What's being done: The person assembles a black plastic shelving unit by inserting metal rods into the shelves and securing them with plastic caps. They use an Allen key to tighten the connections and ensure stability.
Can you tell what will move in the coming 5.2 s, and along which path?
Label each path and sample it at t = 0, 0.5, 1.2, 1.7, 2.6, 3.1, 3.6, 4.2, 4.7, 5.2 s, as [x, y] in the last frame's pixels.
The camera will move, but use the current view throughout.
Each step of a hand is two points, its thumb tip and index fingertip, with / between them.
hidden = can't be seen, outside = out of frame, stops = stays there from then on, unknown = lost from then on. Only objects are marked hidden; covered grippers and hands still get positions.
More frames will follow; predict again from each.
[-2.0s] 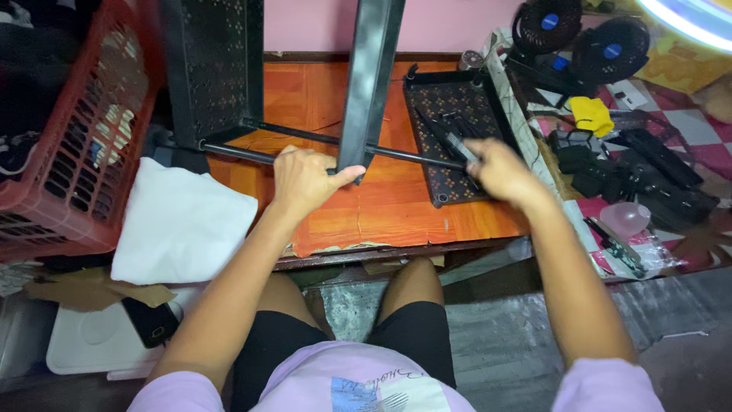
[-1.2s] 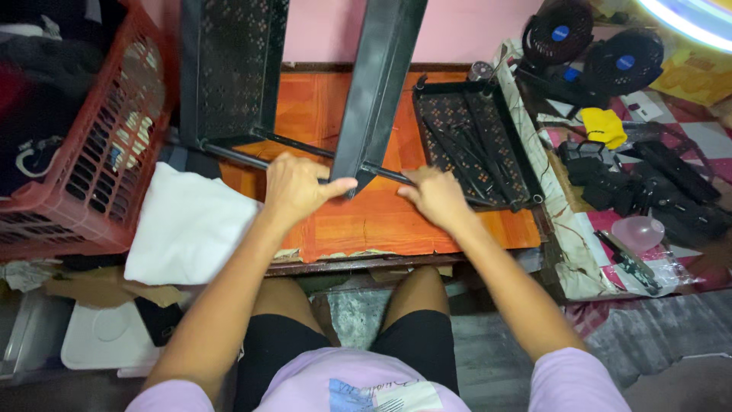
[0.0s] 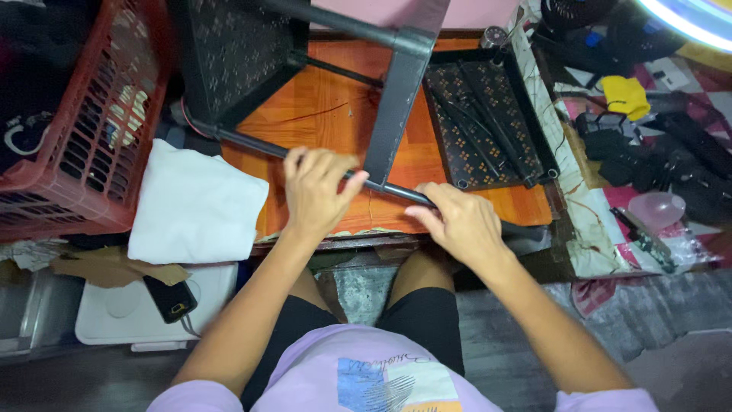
black plastic shelving unit: [309, 69] [316, 83] [308, 91] [305, 92] [288, 78] [288, 82] [310, 87] [321, 100] stops
black metal rod: [455, 212] [456, 224] [457, 222] [460, 219] [503, 85] hidden hidden hidden hidden hidden
left hand: [365, 171]/[351, 156] [389, 201]/[358, 193] [391, 206]/[363, 196] [386, 204]/[357, 197] [369, 202]/[341, 192] [368, 203]/[341, 195] [353, 181]/[342, 154] [360, 157]/[347, 157] [348, 163]/[342, 154] [375, 163]/[364, 164]
right hand: [411, 211]/[424, 195] [419, 197]/[431, 222] [413, 207]/[424, 222] [423, 220]/[432, 214] [497, 94]/[513, 74] [442, 99]/[410, 97] [406, 84]/[401, 84] [410, 110]/[400, 109] [407, 108]/[401, 110] [412, 138]/[405, 135]

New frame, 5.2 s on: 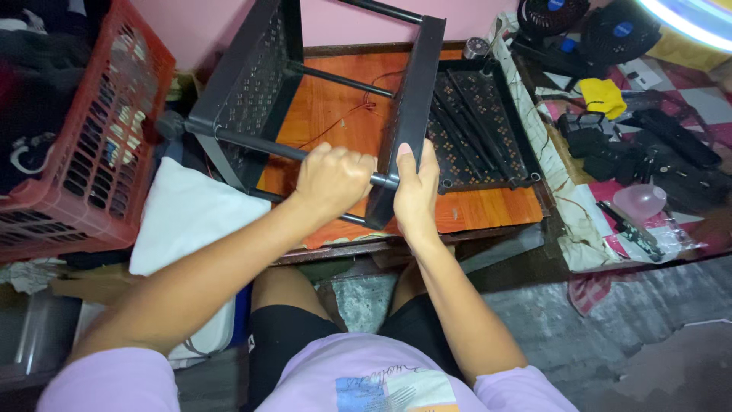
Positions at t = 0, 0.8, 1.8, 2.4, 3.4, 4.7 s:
black plastic shelving unit: [320, 114] [306, 97] [318, 75] [317, 78] [324, 63] [389, 35]
thin red wire: [349, 113] [349, 113] [349, 113] [349, 113] [349, 113] [263, 47]
left hand: [371, 171]/[360, 171] [366, 141]/[336, 136] [393, 193]/[373, 176] [353, 191]/[348, 190] [346, 159]/[344, 157] [254, 38]/[251, 28]
right hand: [405, 145]/[398, 141] [378, 145]/[387, 136] [402, 120]/[404, 128] [389, 125]/[389, 129] [418, 99]/[413, 125] [428, 111]/[440, 111]

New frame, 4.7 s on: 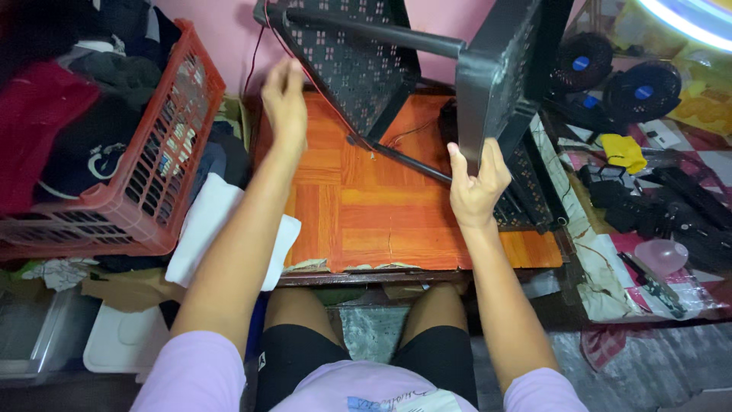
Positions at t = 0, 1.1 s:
black plastic shelving unit: [423, 74] [476, 98]
thin red wire: [307, 76] [281, 137]
left hand: [296, 67]/[293, 58] [348, 158]/[348, 141]
right hand: [453, 144]/[464, 144] [507, 131]/[518, 132]

